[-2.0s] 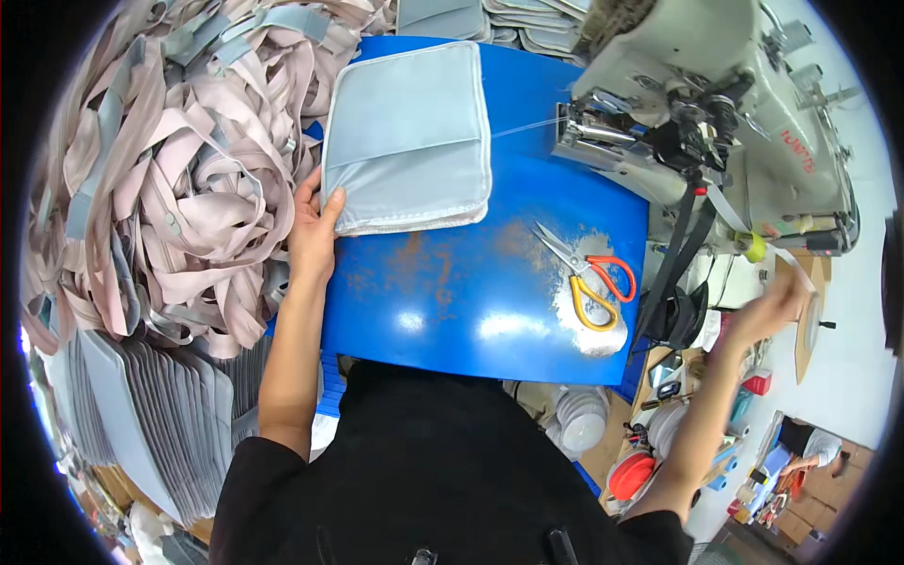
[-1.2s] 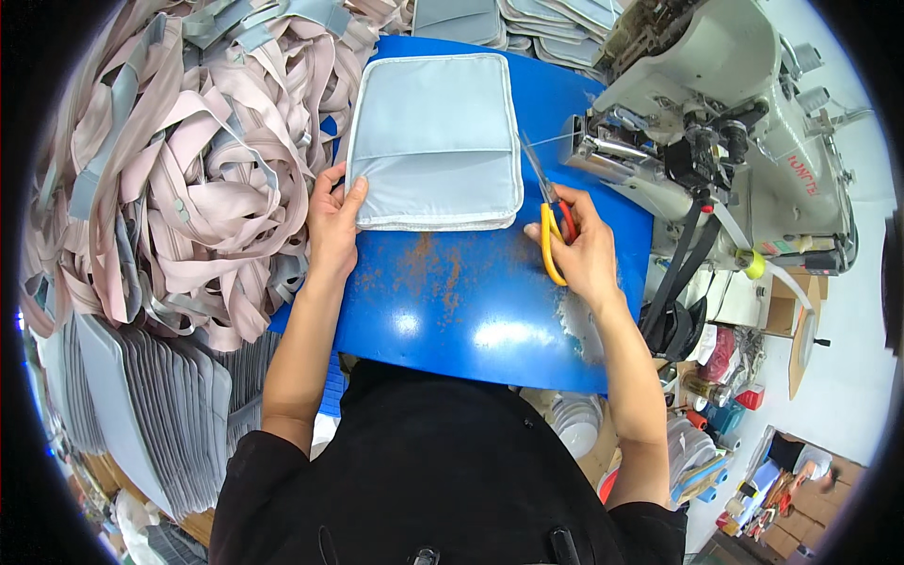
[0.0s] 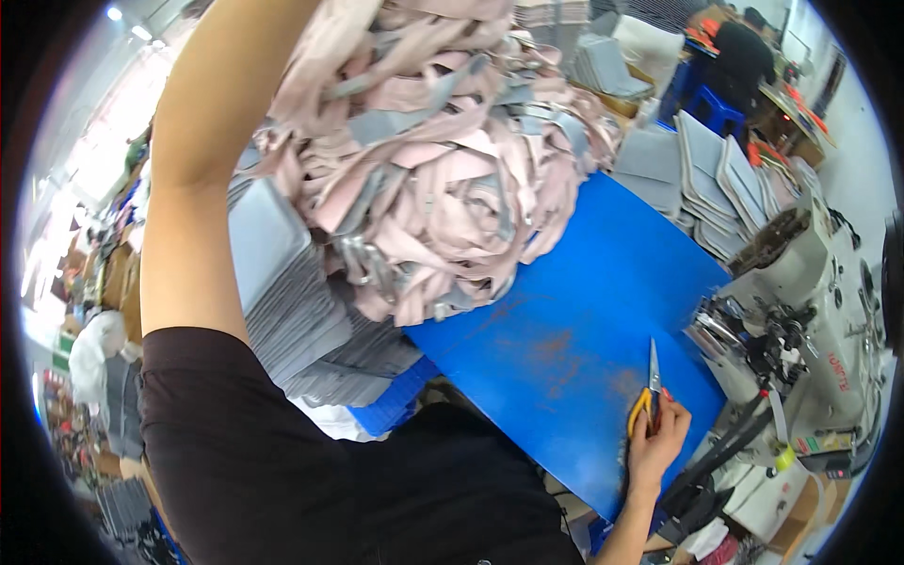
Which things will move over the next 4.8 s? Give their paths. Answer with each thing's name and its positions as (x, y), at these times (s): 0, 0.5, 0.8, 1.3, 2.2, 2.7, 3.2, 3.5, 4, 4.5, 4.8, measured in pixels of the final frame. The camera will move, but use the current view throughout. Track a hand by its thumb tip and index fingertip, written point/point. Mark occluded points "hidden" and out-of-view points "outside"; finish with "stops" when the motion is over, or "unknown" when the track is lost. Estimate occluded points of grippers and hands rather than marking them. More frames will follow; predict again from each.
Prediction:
pink zipper loop: hidden (349, 12) outside (616, 173) (561, 292) (563, 325) (567, 328) (599, 393) (612, 386) (628, 379) (634, 362)
pink panel with blue lining and mesh pocket: hidden hidden hidden hidden hidden hidden hidden (631, 387) (596, 438) (584, 412) (583, 399)
right hand: (649, 415)/(667, 396) (647, 413)/(666, 392) (649, 396)/(666, 378) (604, 275)/(647, 217) (576, 404)/(620, 350) (564, 425)/(594, 406) (584, 427)/(607, 396) (603, 408)/(622, 389) (611, 392)/(617, 377) (599, 410)/(611, 419) (606, 415)/(617, 425)

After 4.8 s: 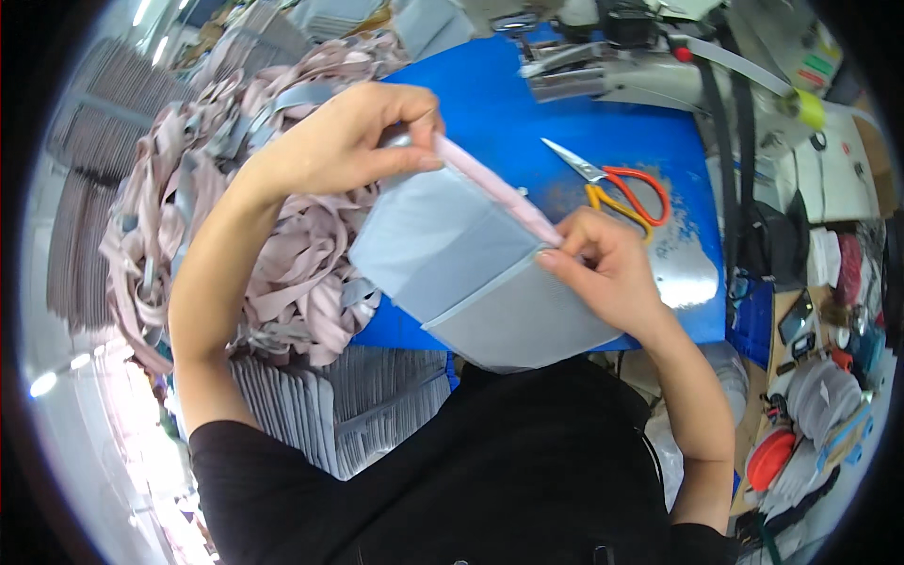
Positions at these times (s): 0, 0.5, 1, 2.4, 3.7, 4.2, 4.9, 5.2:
pink zipper loop: (494, 191) (482, 189) (484, 197) hidden hidden (554, 211) (533, 155) (542, 141)
pink panel with blue lining and mesh pocket: (480, 275) (457, 277) (445, 277) (463, 175) (462, 124) (458, 96) (418, 38) (427, 133)
left hand: (432, 172)/(408, 154) (420, 181)/(402, 172) (422, 178)/(399, 173) (483, 43)/(490, 41) (479, 234)/(524, 165) (442, 171)/(521, 134) (455, 90)/(503, 68) (526, 126)/(531, 93)
right hand: (542, 262)/(570, 260) (529, 260)/(538, 255) (524, 262)/(529, 255) (536, 121)/(529, 132) (546, 90)/(535, 101) (552, 137)/(541, 122) (537, 102)/(527, 97) (538, 102)/(529, 96)

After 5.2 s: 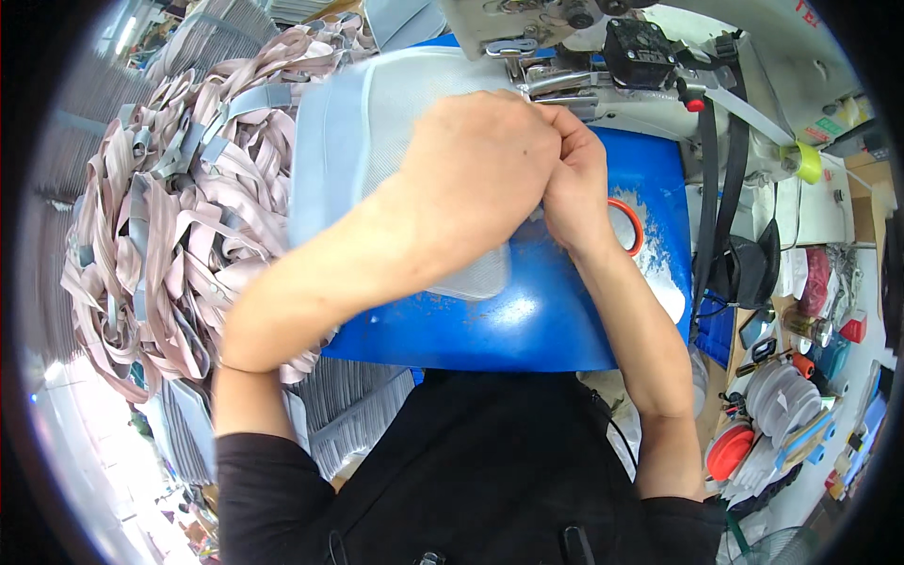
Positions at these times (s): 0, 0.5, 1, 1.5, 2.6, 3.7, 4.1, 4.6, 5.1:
pink zipper loop: (521, 167) (541, 145) (513, 194) (513, 177) (548, 172) (505, 205) (501, 286) (521, 185) (534, 181)
pink panel with blue lining and mesh pocket: (395, 155) (467, 165) (431, 95) (440, 60) (456, 195) (448, 75) (418, 182) (448, 151) (460, 154)
left hand: (507, 156)/(515, 118) (460, 269)/(516, 215) (402, 154)/(494, 127) (427, 114)/(489, 89) (453, 311)/(517, 269) (449, 118)/(485, 93) (533, 163)/(538, 108) (449, 237)/(489, 182) (478, 240)/(517, 208)
right hand: (521, 124)/(510, 114) (535, 144)/(518, 126) (525, 134)/(518, 113) (525, 123)/(514, 114) (537, 176)/(522, 152) (526, 120)/(517, 110) (530, 139)/(525, 117) (517, 248)/(535, 228) (545, 194)/(551, 141)

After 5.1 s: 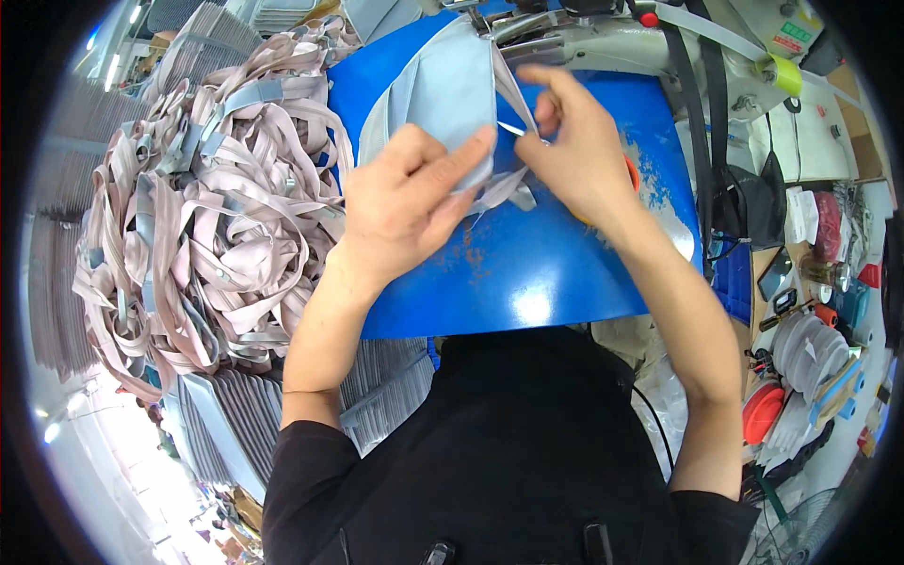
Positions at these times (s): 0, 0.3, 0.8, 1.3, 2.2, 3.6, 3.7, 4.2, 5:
pink zipper loop: (513, 127) (529, 137) (496, 114) (465, 95) (474, 110) hidden hidden hidden hidden
pink panel with blue lining and mesh pocket: (435, 106) (426, 127) (391, 74) (408, 54) (389, 149) (485, 178) (481, 178) (465, 181) (432, 151)
left hand: (462, 184)/(491, 140) (499, 196)/(535, 155) (478, 113)/(508, 77) (426, 107)/(454, 52) (422, 79)/(469, 54) (488, 91)/(489, 66) (485, 93)/(489, 64) (478, 107)/(502, 68) (345, 154)/(324, 120)
right hand: (526, 138)/(523, 87) (530, 170)/(520, 148) (501, 85)/(492, 75) (488, 54)/(498, 55) (490, 86)/(491, 78) (505, 82)/(498, 76) (505, 90)/(501, 79) (514, 97)/(491, 89) (649, 21)/(612, 34)

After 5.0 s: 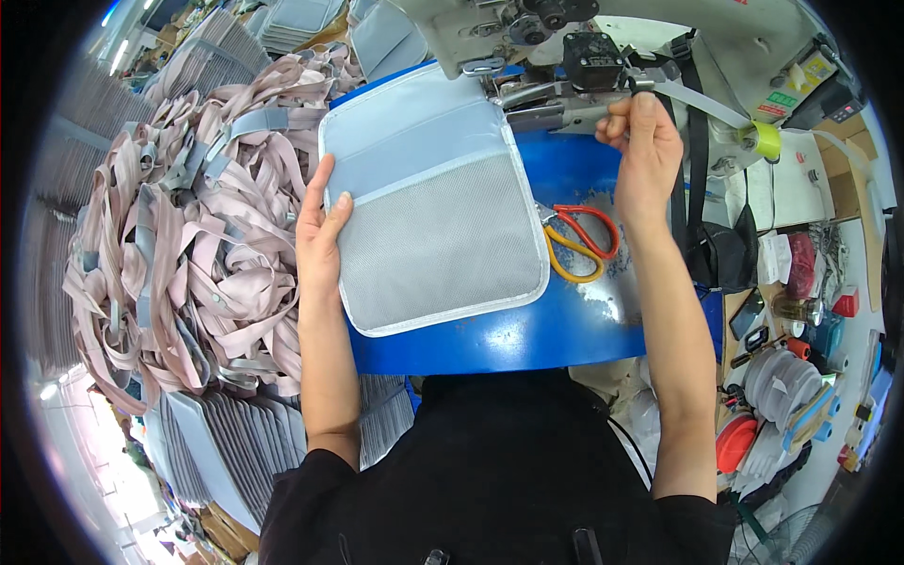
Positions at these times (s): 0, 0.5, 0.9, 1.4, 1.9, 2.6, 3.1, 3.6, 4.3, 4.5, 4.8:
scissors with red and yellow handles: (559, 226) (559, 226) (559, 226) (559, 226) (559, 226) (559, 226) (524, 214) (570, 224) (555, 274) stops
pink panel with blue lining and mesh pocket: (431, 201) (429, 205) (428, 205) (408, 143) (401, 124) (394, 185) (398, 195) (411, 237) (446, 306) (441, 311) (449, 312)
left hand: (350, 197)/(331, 159) (341, 197)/(330, 158) (337, 193)/(324, 155) (326, 117)/(313, 89) (344, 113)/(356, 103) (364, 213)/(358, 198) (364, 214)/(362, 202) (371, 334)/(372, 284) (476, 306)/(457, 308) (475, 317)/(456, 316) (487, 316)/(486, 271)
right hand: (645, 95)/(609, 104) (511, 148)/(503, 140) (513, 168)/(494, 146) (511, 148)/(494, 129) unknown

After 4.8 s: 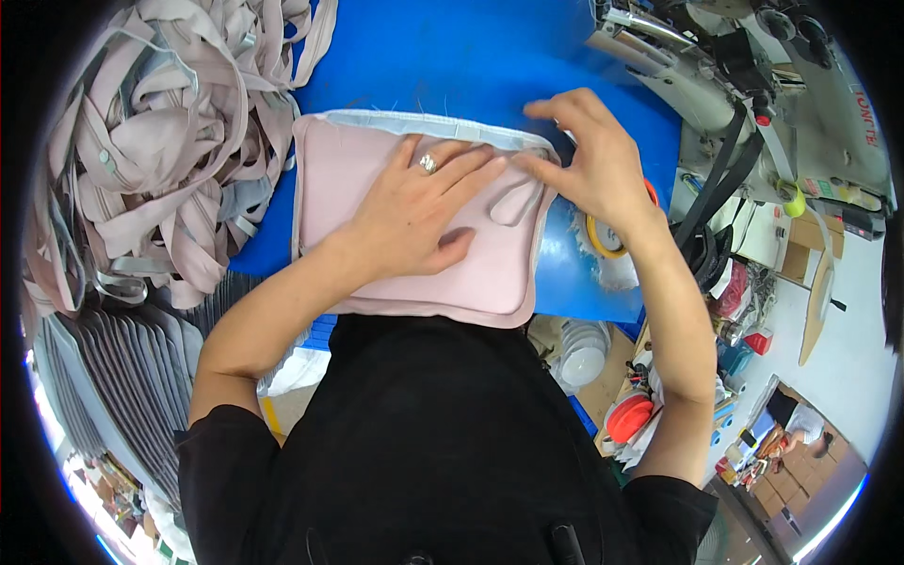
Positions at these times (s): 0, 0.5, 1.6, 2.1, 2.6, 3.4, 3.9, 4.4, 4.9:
pink zipper loop: (537, 233) (541, 228) (345, 521) hidden hidden hidden hidden hidden hidden
pink panel with blue lining and mesh pocket: (421, 219) (421, 212) (334, 500) (334, 500) (334, 500) (456, 251) (573, 308) (750, 52) hidden
plain light blue fabric panel: (85, 410) (85, 410) (116, 433) (206, 395) (422, 276) (440, 274) (456, 284) (497, 110) (504, 69)
left hand: (467, 236)/(487, 182) (484, 231)/(503, 173) (82, 328)/(80, 307) unknown
right hand: (546, 127)/(546, 108) (551, 141)/(548, 125) outside (301, 172)/(314, 87) (482, 184)/(513, 193) (546, 196)/(571, 193) (566, 210)/(611, 215) (575, 137)/(569, 148) (596, 82)/(582, 90)

